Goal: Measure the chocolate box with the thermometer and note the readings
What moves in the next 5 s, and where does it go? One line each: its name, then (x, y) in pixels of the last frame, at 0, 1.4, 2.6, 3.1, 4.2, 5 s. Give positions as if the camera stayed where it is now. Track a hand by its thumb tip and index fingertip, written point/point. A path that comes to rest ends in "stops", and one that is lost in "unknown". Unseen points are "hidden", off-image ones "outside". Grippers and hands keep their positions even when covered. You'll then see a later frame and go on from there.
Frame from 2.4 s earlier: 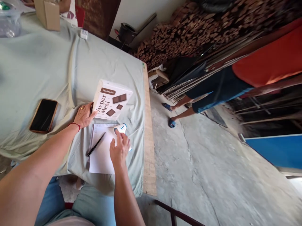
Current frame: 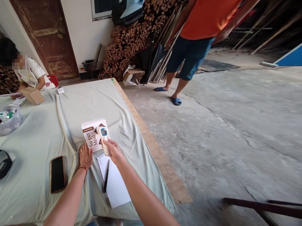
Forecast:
white chocolate box: (94, 134) (104, 143) stops
white and blue infrared thermometer: (104, 137) (113, 170) stops
black pen: (106, 176) (114, 171) (115, 175) (115, 175) (114, 176) (113, 177)
left hand: (91, 148)/(88, 143) (101, 163)/(93, 152) unknown
right hand: (103, 139)/(102, 144) (114, 171)/(114, 172) (108, 171)/(108, 172) stops

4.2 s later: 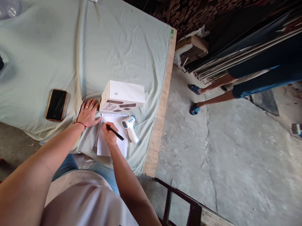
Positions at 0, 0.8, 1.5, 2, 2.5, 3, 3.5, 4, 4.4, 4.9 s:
white chocolate box: (122, 97) (122, 97) (120, 97) (108, 98) (108, 96) (106, 95) (106, 94) (106, 94) (108, 93) (110, 92)
white and blue infrared thermometer: (130, 127) (130, 127) (130, 127) (130, 127) (130, 119) (120, 109) (119, 104) (123, 106) (128, 120) (129, 125)
black pen: (114, 132) (115, 133) (101, 131) stops
left hand: (101, 118)/(99, 104) (101, 116)/(98, 103) (99, 112)/(94, 99) (95, 108)/(90, 97) (93, 106)/(90, 96) (97, 109)/(89, 97) (97, 110)/(88, 96) (98, 111)/(88, 96) (98, 109)/(90, 97) (98, 108)/(91, 96)
right hand: (105, 125)/(104, 125) (107, 124)/(105, 125) (125, 104)/(126, 97) (120, 108)/(127, 103) (122, 121)/(119, 118) (114, 109)/(114, 104) (114, 105)/(114, 102) (117, 109)/(118, 105) (126, 126)/(129, 122) (108, 126)/(105, 128)

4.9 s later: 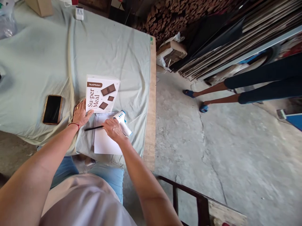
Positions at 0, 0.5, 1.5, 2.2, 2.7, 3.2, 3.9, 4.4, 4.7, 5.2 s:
black pen: (95, 127) (114, 128) (110, 129) (110, 129) (110, 129) (110, 129) (112, 129) (111, 129) (105, 133) (101, 131)
right hand: (103, 126)/(102, 128) (102, 125)/(102, 124) (102, 126)/(101, 126) (102, 126)/(101, 126) (101, 126)/(101, 126) (102, 126)/(101, 126) (103, 125)/(103, 126) (103, 125)/(102, 125) (109, 129)/(102, 122) (119, 121)/(124, 114)

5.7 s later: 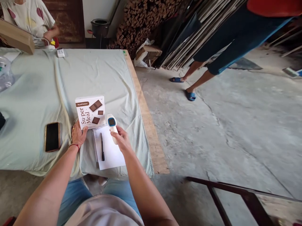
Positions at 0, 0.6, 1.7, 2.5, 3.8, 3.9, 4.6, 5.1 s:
white chocolate box: (91, 112) (90, 112) (90, 113) (91, 111) (96, 112) stops
white and blue infrared thermometer: (112, 126) (101, 117) (103, 119) (116, 130) (122, 138) stops
black pen: (102, 147) (102, 147) (102, 147) (102, 147) (112, 141) (112, 142) stops
right hand: (111, 131)/(109, 127) (98, 121)/(98, 122) (99, 124)/(100, 127) (114, 137)/(116, 133) (102, 140)/(102, 141) stops

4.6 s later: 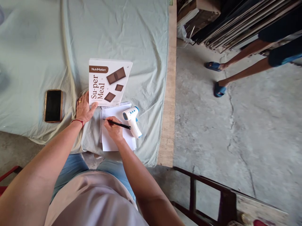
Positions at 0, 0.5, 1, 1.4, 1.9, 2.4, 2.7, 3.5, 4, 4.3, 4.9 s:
white chocolate box: (109, 82) (110, 82) (109, 82) (109, 82) (109, 82) (109, 82) (109, 82) (108, 83) (105, 83) (101, 83) (101, 84)
white and blue infrared thermometer: (132, 121) (132, 121) (132, 121) (132, 121) (132, 121) (132, 121) (132, 121) (132, 121) (126, 114) (117, 94) (117, 88)
black pen: (118, 124) (117, 123) (119, 123) (121, 124) (119, 123) (122, 124) (120, 124) (109, 132) stops
right hand: (106, 121)/(106, 121) (107, 121)/(106, 120) (108, 121)/(107, 121) (109, 120)/(108, 121) (108, 120)/(107, 121) (109, 120)/(109, 121) (108, 120)/(108, 121) (117, 126)/(109, 121) (124, 118)/(125, 114) (115, 98)/(109, 99) (113, 92)/(108, 97)

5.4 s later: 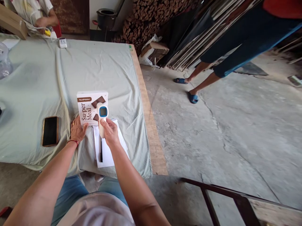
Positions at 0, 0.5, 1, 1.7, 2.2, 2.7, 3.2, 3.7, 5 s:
white and blue infrared thermometer: (102, 116) (118, 135) (122, 133) (122, 138) stops
black pen: (101, 150) (101, 150) (101, 150) (115, 140) (109, 141) (110, 141) (110, 141) (111, 141) (112, 142)
right hand: (101, 119)/(99, 124) (117, 137)/(114, 142) (111, 139)/(108, 134) (103, 137)/(102, 137) (100, 139)/(99, 139) (100, 139)/(99, 139) (101, 139)/(100, 140) (101, 138)/(101, 139) (103, 138)/(102, 137)

